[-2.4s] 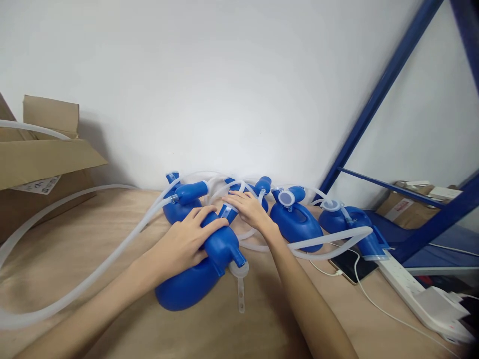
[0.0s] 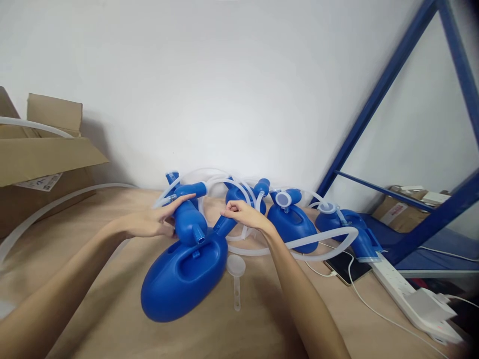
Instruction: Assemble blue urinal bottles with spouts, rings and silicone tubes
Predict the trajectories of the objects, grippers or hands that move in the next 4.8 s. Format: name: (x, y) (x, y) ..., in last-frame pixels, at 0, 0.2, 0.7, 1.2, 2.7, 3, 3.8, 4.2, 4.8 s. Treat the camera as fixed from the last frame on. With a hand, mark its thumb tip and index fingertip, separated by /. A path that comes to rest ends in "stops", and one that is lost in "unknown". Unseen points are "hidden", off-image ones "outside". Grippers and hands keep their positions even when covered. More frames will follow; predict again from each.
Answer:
blue urinal bottle: (186, 275) (185, 281) (187, 289) (189, 290) (190, 294) (190, 295) (192, 296) (192, 297) (189, 300)
blue spout with white rim: (190, 222) (193, 228) (198, 233) (200, 234) (202, 236) (203, 237) (205, 237) (205, 237) (205, 241)
white plastic ring: (228, 211) (229, 213) (230, 214) (230, 213) (231, 214) (232, 215) (231, 214) (230, 216) (251, 196)
left hand: (177, 227)/(197, 196) (189, 254)/(192, 190) (190, 258)/(193, 211) (191, 259)/(194, 213) (192, 261)/(196, 214) (193, 262)/(197, 214) (193, 262)/(196, 215) (193, 261)/(197, 215) (190, 267)/(196, 218)
right hand: (219, 213)/(230, 216) (218, 216)/(229, 207) (216, 215)/(226, 213) (220, 207)/(225, 212) (220, 208)/(225, 209) (223, 209)/(226, 208) (219, 207)/(238, 215) (218, 209)/(237, 217) (246, 189)/(263, 204)

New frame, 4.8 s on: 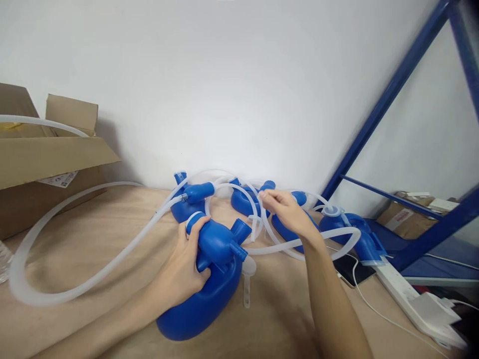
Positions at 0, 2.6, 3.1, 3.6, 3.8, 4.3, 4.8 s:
blue urinal bottle: (201, 296) (109, 211) stops
blue spout with white rim: (216, 240) (106, 178) stops
white plastic ring: (263, 198) (242, 274) stops
long silicone tube: (79, 290) (79, 290) (79, 290) (48, 290) (37, 290) (38, 288) (41, 282)
right hand: (259, 191)/(274, 207) (306, 291)/(285, 296) unknown

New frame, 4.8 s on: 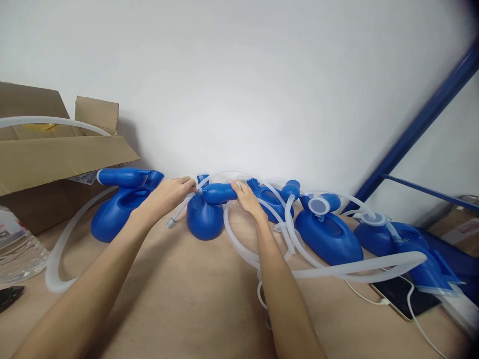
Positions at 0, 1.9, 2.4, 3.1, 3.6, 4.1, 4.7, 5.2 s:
blue spout: (220, 193) (318, 183) (250, 186) (210, 191) (212, 200) (220, 197) (219, 215) (220, 228)
long silicone tube: (55, 285) hidden (111, 316) stops
translucent cap with strap: hidden hidden (280, 171) (254, 174) (274, 194) (256, 198) (279, 246) (279, 246)
white plastic ring: hidden hidden (271, 172) (228, 182) (231, 185) (243, 180) (244, 210) (264, 231)
right hand: (232, 181)/(230, 190) (345, 159)/(343, 162) (264, 156)/(258, 162) (257, 151)/(241, 161) (262, 216)/(268, 164) (245, 198)/(239, 212) (254, 224)/(248, 212) (253, 233)/(256, 240)

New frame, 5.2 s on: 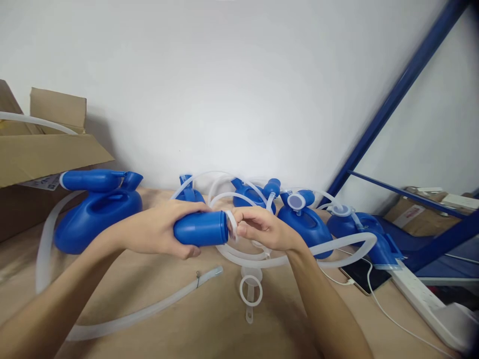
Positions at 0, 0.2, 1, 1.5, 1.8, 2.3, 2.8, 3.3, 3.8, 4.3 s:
blue urinal bottle: (189, 196) (189, 196) (189, 196) (185, 222) (183, 230) (189, 240) stops
blue spout: (201, 228) (197, 239) (183, 184) (195, 186) (186, 195) (196, 209) stops
white plastic ring: (232, 226) (242, 214) (244, 238) (241, 226) stops
left hand: (198, 247)/(211, 214) (191, 257)/(207, 226) (190, 196)/(188, 175) (202, 192)/(199, 175) (196, 202)/(197, 184) (180, 197)/(185, 193) (184, 199)/(188, 198) (184, 199)/(185, 186) (177, 190)/(179, 184) (173, 189)/(176, 184)
right hand: (230, 230)/(236, 237) (247, 220)/(252, 229) (229, 239)/(225, 220) (185, 213)/(193, 205) (186, 227)/(196, 217) (193, 237)/(203, 226) (194, 238)/(203, 226) (195, 239)/(197, 219) (188, 240)/(193, 215) (190, 242)/(196, 220)

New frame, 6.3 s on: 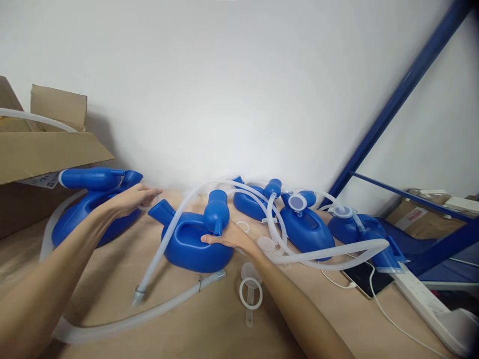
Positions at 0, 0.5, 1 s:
white plastic ring: (153, 196) (193, 214) (251, 240)

